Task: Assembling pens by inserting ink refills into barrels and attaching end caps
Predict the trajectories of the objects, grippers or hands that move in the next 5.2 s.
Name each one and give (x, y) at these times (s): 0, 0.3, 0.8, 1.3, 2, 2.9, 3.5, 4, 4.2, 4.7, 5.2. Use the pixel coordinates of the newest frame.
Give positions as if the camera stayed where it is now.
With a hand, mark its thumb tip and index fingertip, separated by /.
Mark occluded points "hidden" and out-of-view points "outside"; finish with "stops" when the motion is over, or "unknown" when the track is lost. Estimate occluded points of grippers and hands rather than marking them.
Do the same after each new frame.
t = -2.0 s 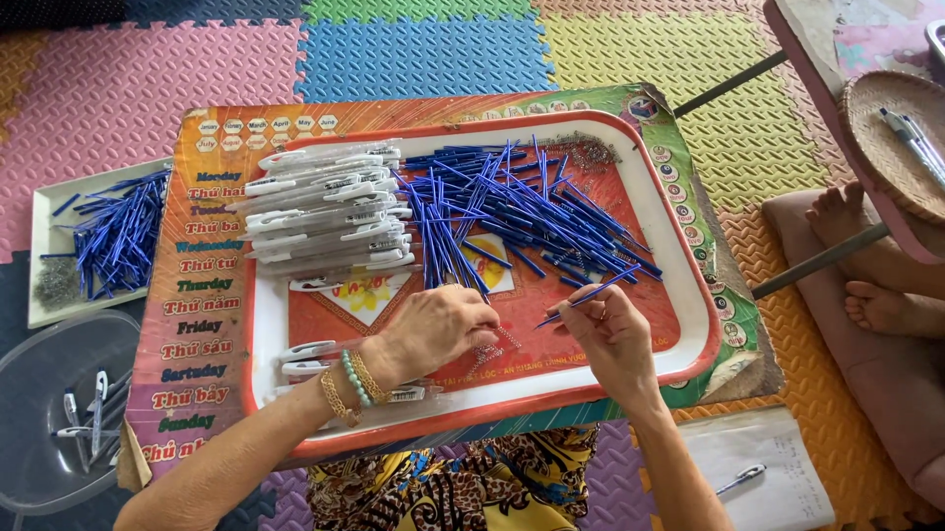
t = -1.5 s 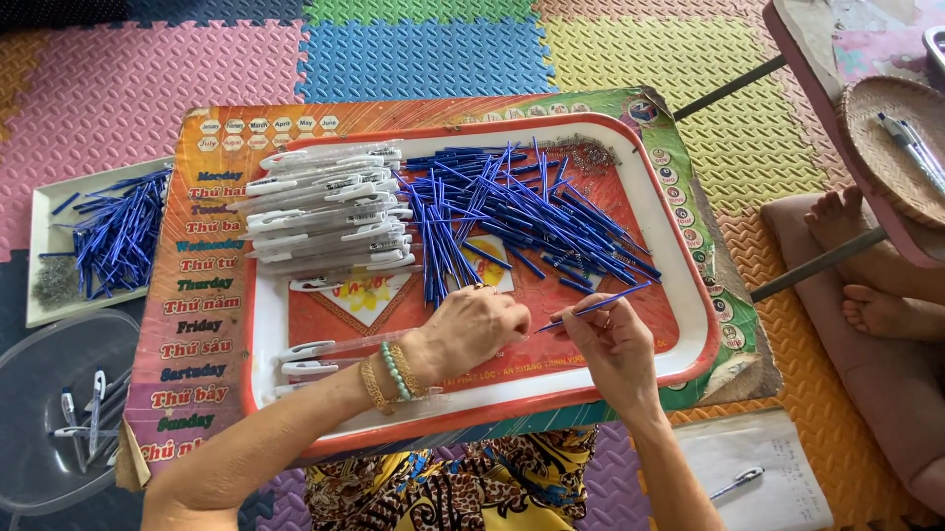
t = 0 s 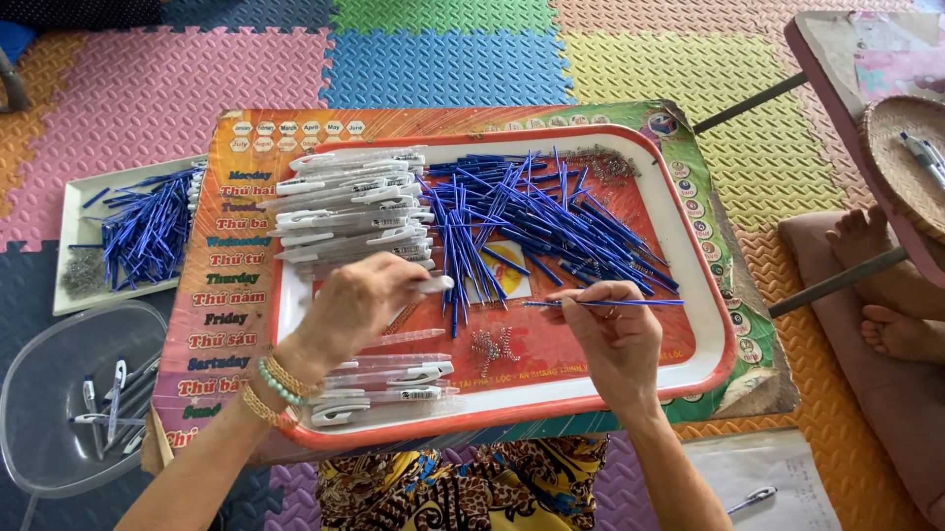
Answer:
thin blue ink refill: (608, 302) (581, 305) (542, 310) hidden hidden hidden hidden hidden hidden hidden hidden
clear pen barrel with white clip: (411, 299) (458, 319) (473, 325) (404, 274) (472, 330) (463, 317) (463, 323) (465, 322) (464, 321) stops
short blue pen plunger: (638, 347) (638, 347) (638, 347) (631, 355) (579, 314) (518, 311) (523, 307) (518, 310) (515, 313) (506, 308) (498, 306)
small metal spring: (536, 304) (509, 307) hidden hidden hidden hidden hidden hidden hidden hidden hidden
left hand: (419, 297)/(427, 282) (468, 322)/(481, 304) (482, 331)/(506, 301) (409, 279)/(425, 235) (494, 339)/(514, 308) (480, 324)/(500, 295) (476, 335)/(500, 305) (480, 337)/(495, 314) (480, 336)/(494, 311) (475, 334)/(490, 310) (478, 329)/(490, 304)
right hand: (564, 309)/(579, 304) (536, 311)/(552, 305) (511, 323)/(510, 302) (650, 339)/(636, 320) (559, 336)/(574, 305) (543, 315)/(526, 305) (537, 313)/(526, 284) (527, 307)/(523, 292) (520, 310)/(515, 300) (517, 303)/(510, 301) (524, 305)/(519, 287)

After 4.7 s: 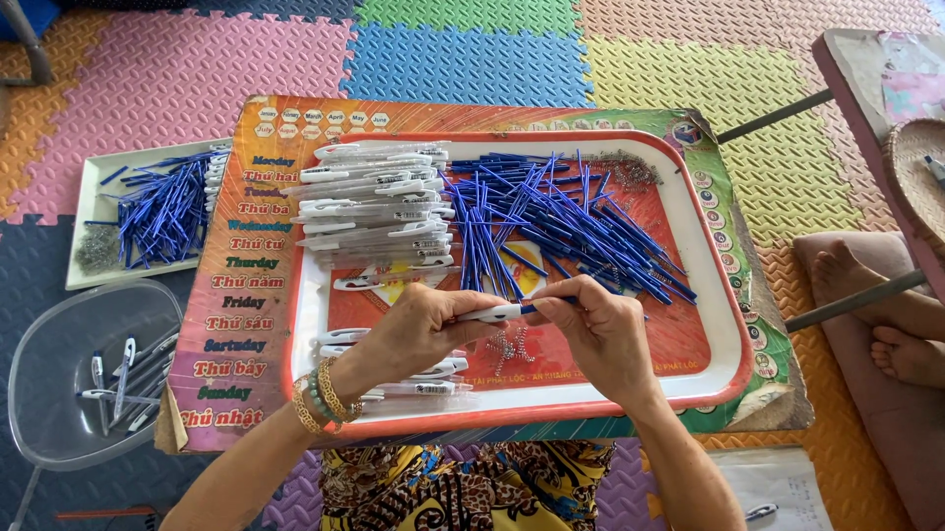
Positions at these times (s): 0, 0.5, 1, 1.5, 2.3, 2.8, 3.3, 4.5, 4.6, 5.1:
clear pen barrel with white clip: (483, 314) (482, 311) (488, 314) (464, 306) (475, 313) (486, 314) (494, 318) (494, 327) (493, 327) (482, 318)
short blue pen plunger: (543, 305) (537, 302) (549, 296) (562, 289) (537, 304) (531, 308) hidden (543, 315) (551, 310) (555, 300)
right hand: (540, 302)/(533, 299) (547, 304)/(543, 285) (533, 305)/(528, 301) (610, 279)/(599, 278) (564, 299)/(562, 294) (541, 302)/(545, 294) (538, 311)/(538, 304) (565, 305)/(559, 304) (583, 291)/(572, 298) (600, 292)/(584, 291)

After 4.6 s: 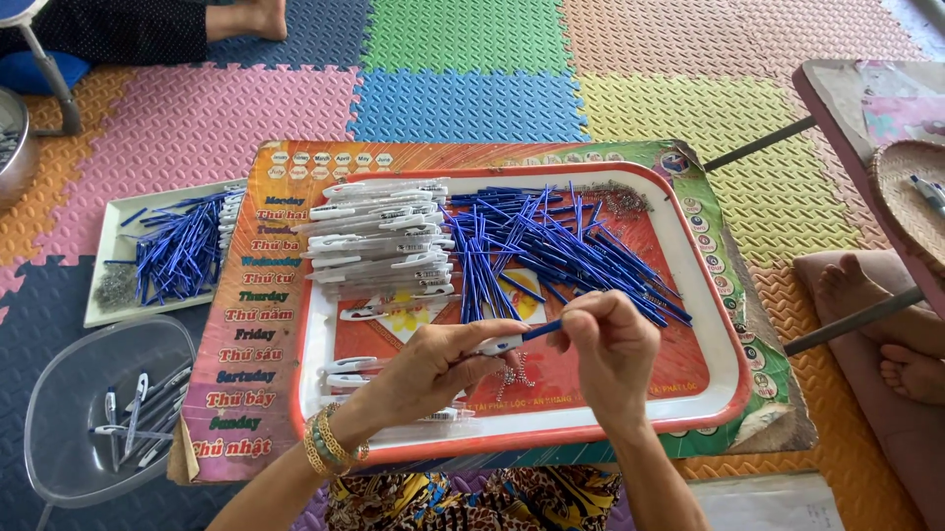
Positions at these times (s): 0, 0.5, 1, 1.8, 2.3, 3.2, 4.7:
clear pen barrel with white clip: (490, 347) (480, 339) (482, 347) (487, 349) (491, 348) (495, 345) (103, 272)
short blue pen plunger: (543, 329) (547, 319) (543, 328) (545, 335) (547, 337) hidden (110, 237)
left hand: (497, 362)/(522, 321) (486, 354)/(511, 315) (488, 361)/(515, 325) (495, 361)/(521, 325) (504, 360)/(524, 329) (505, 362)/(520, 333) (115, 285)/(113, 260)
right hand: (573, 310)/(565, 318) (590, 311)/(576, 310) (583, 304)/(570, 306) (558, 331)/(566, 323) (549, 335)/(566, 328) (532, 352)/(532, 334) (546, 319)/(543, 305)

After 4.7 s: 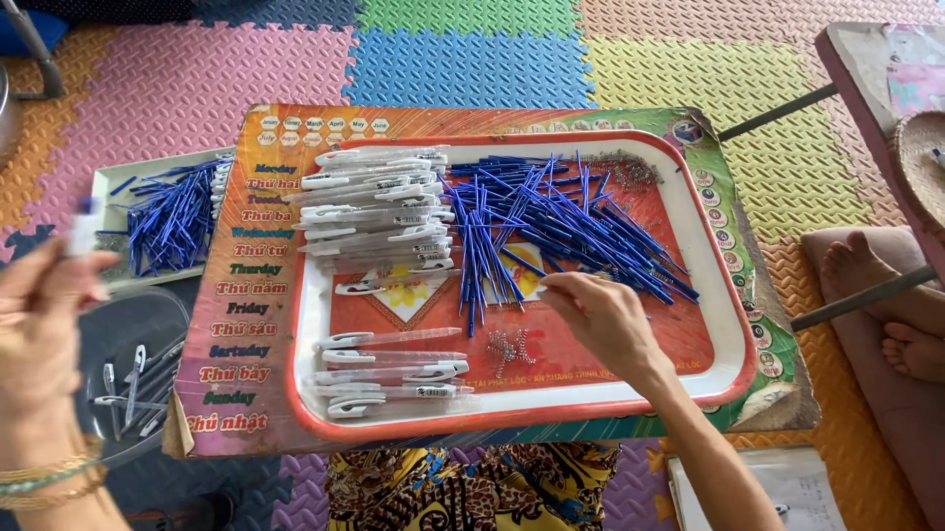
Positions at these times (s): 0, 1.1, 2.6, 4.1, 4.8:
thin blue ink refill: hidden (606, 294) (616, 320) (568, 345) (570, 334)
small metal spring: hidden hidden (545, 331) (501, 320) (504, 308)
left hand: (93, 258)/(91, 231) (345, 279)/(367, 266) (534, 336)/(543, 331) (413, 252)/(411, 237) (407, 253)/(408, 242)
right hand: (547, 296)/(543, 281) (587, 318)/(588, 305) (559, 331)/(562, 322) (524, 338)/(518, 325) (525, 324)/(520, 319)

